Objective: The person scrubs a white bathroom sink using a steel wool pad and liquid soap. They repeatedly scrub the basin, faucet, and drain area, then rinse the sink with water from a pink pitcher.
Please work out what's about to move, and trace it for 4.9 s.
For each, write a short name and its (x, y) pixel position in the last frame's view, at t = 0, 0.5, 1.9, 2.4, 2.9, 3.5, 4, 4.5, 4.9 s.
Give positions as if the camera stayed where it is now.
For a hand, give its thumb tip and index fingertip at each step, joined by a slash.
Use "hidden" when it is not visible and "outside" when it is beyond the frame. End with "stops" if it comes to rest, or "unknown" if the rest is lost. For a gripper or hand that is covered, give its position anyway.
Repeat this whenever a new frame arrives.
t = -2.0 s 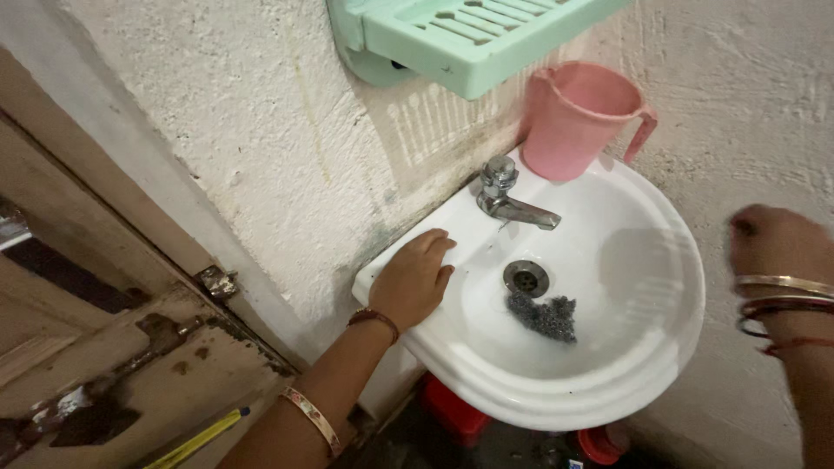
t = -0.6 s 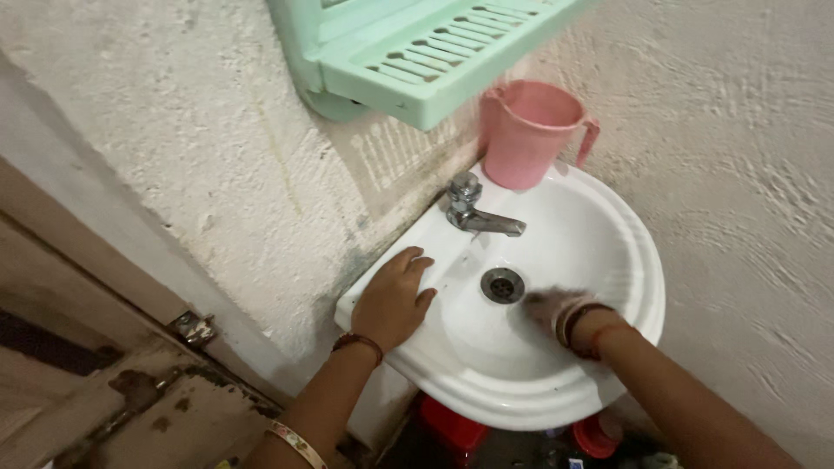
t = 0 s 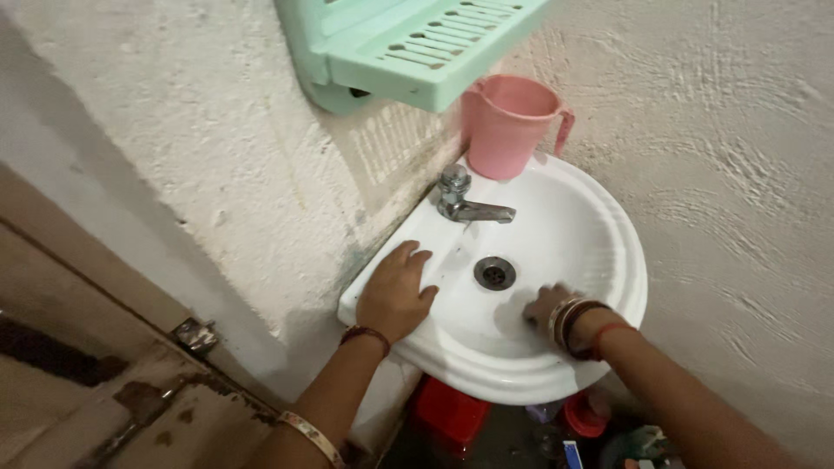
steel wool pad: (536, 314) (510, 277) (510, 245) (438, 231) (391, 267) (386, 267) (424, 312) (448, 340) (504, 353)
left hand: (432, 289)/(424, 254) (420, 275)/(424, 255) (353, 291)/(367, 283) (339, 333)/(337, 327) (378, 353)/(362, 331) outside (328, 346)/(333, 319) (370, 331)/(371, 300) (437, 312)/(436, 286)
right hand: (548, 334)/(526, 325) (532, 256)/(507, 242) (521, 238)/(496, 212) (437, 257)/(427, 234) (405, 276)/(393, 266) (397, 282)/(385, 271) (428, 323)/(421, 312) (458, 357)/(447, 346) (523, 374)/(505, 361)

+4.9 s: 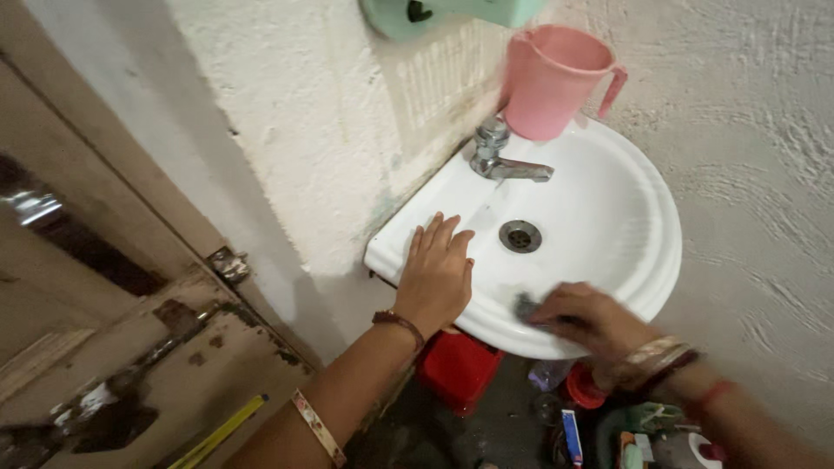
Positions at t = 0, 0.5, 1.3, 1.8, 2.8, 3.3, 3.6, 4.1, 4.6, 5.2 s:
steel wool pad: (530, 309) (554, 302) (573, 265) stops
white soap bottle with red pump: (683, 451) (683, 451) (683, 451) (683, 451) (683, 451) (683, 438) (703, 451) outside outside (704, 281)
left hand: (469, 262)/(469, 235) (481, 259)/(477, 218) (515, 272)/(495, 223) (738, 376)/(741, 326) (752, 446)/(753, 425) (682, 456)/(682, 439) outside/(651, 461) (718, 467)/(711, 460) (794, 395)/(775, 384) (766, 313)/(746, 303)
right hand: (550, 329)/(532, 316) (563, 304)/(557, 309) (680, 278)/(668, 261) (829, 406)/(824, 388) outside (690, 442)/(710, 449) (718, 450)/(733, 458) (805, 435)/(819, 417) outside (601, 191)/(614, 181)

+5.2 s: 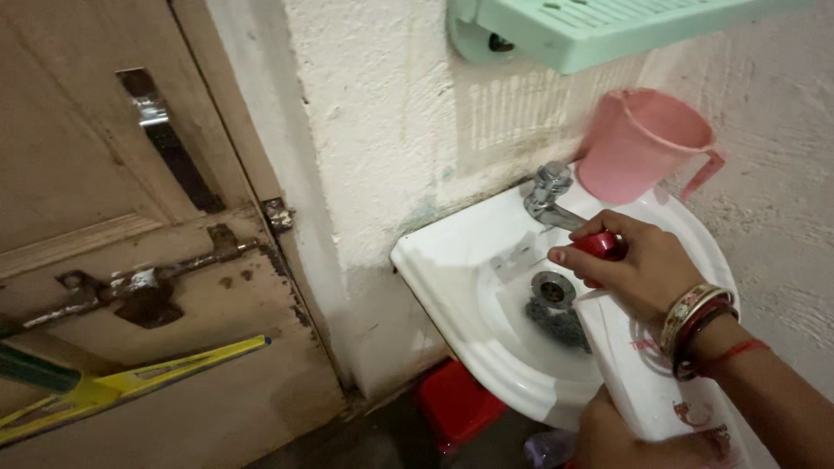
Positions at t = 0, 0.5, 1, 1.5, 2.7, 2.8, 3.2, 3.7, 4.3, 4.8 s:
white soap bottle with red pump: (652, 371) (639, 348) (751, 397) (797, 383) outside outside outside outside hidden hidden
left hand: (705, 422)/(700, 410) (717, 395)/(707, 387) (818, 431)/(794, 419) outside/(809, 404) outside outside outside outside outside (611, 354)/(616, 321)
right hand: (554, 256)/(582, 253) (565, 241)/(585, 246) (664, 263)/(683, 274) (705, 222)/(718, 249) outside outside outside outside (818, 460)/(822, 447) (619, 321)/(619, 306)

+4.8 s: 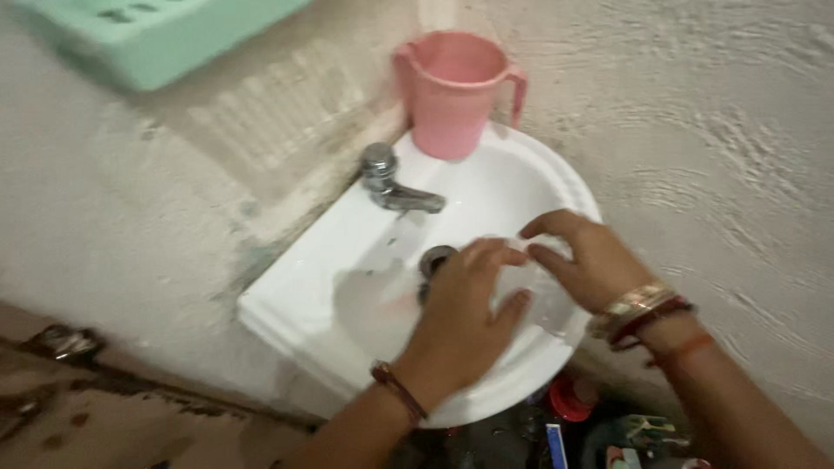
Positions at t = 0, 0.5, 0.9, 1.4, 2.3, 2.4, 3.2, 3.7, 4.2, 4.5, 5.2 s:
steel wool pad: (425, 294) (509, 292) (516, 204) (528, 220) (539, 205) (521, 177) (491, 212) (474, 232) (490, 263) (461, 233) (497, 299)
left hand: (524, 300)/(521, 260) (454, 284)/(448, 237) (455, 278)/(451, 235) (456, 272)/(453, 234) (444, 261)/(453, 233) (444, 261)/(454, 231) (438, 258)/(450, 227) (438, 257)/(451, 230) (441, 256)/(456, 230) (445, 247)/(449, 225) (438, 248)/(448, 228)
right hand: (529, 252)/(526, 236) (531, 288)/(512, 298) (533, 217)/(517, 211) (532, 234)/(532, 230) (538, 218)/(541, 211) (520, 192)/(517, 180) (458, 283)/(459, 277) (474, 253)/(471, 242) (483, 284)/(483, 282) (449, 258)/(455, 260) (517, 309)/(503, 298)

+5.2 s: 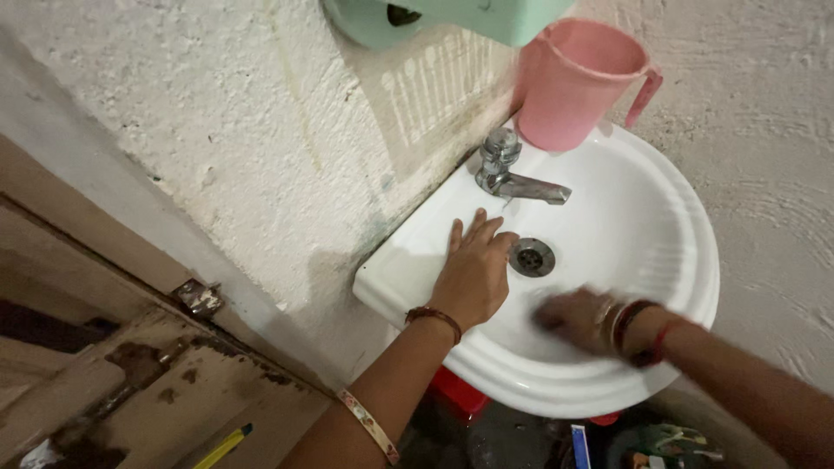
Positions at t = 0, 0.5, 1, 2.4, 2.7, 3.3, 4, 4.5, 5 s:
steel wool pad: (549, 317) (564, 298) (526, 328) (682, 191) (689, 245) (632, 337) (395, 238) (407, 251) (406, 254)
left hand: (501, 258)/(512, 238) (512, 261)/(520, 242) (512, 266)/(516, 244) (533, 307)/(531, 255) (535, 302)/(533, 253) (499, 236)/(505, 223) (352, 293)/(367, 281) (359, 308)/(368, 289) (364, 312)/(370, 292)
right hand: (568, 329)/(551, 314) (579, 305)/(579, 295) (545, 331)/(545, 322) (688, 199)/(685, 197) (696, 264)/(677, 247) (660, 369)/(629, 335) (409, 259)/(405, 238) (431, 253)/(429, 241) (429, 251)/(430, 232)

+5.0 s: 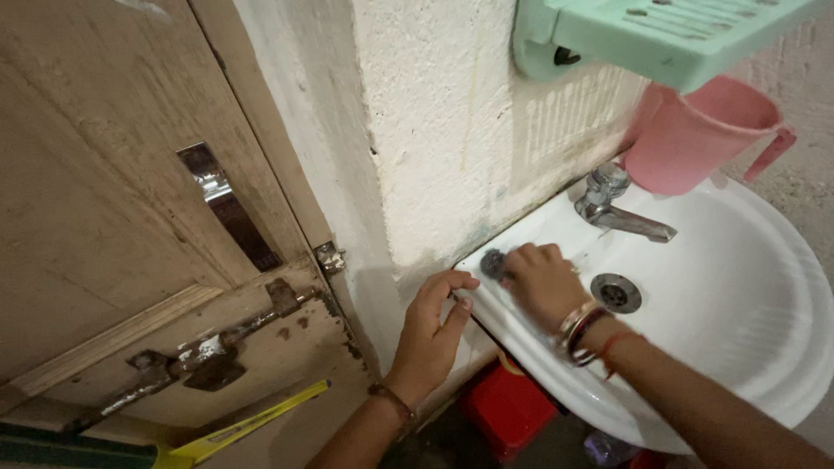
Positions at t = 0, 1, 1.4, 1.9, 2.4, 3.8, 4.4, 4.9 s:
steel wool pad: (495, 264) (576, 349) (719, 316) (693, 268) (688, 284) (627, 263) (637, 324) (595, 295)
left hand: (468, 297)/(474, 282) (580, 304)/(584, 284) (577, 311)/(578, 275) (546, 312)/(576, 269) (549, 310)/(577, 270) (550, 306)/(586, 258) stops
right hand: (518, 266)/(521, 250) (602, 380)/(594, 371) (708, 348)/(689, 328) (712, 301)/(688, 269) (706, 317)/(687, 286) (640, 257)/(649, 254) (650, 324)/(648, 322) (604, 304)/(602, 292)

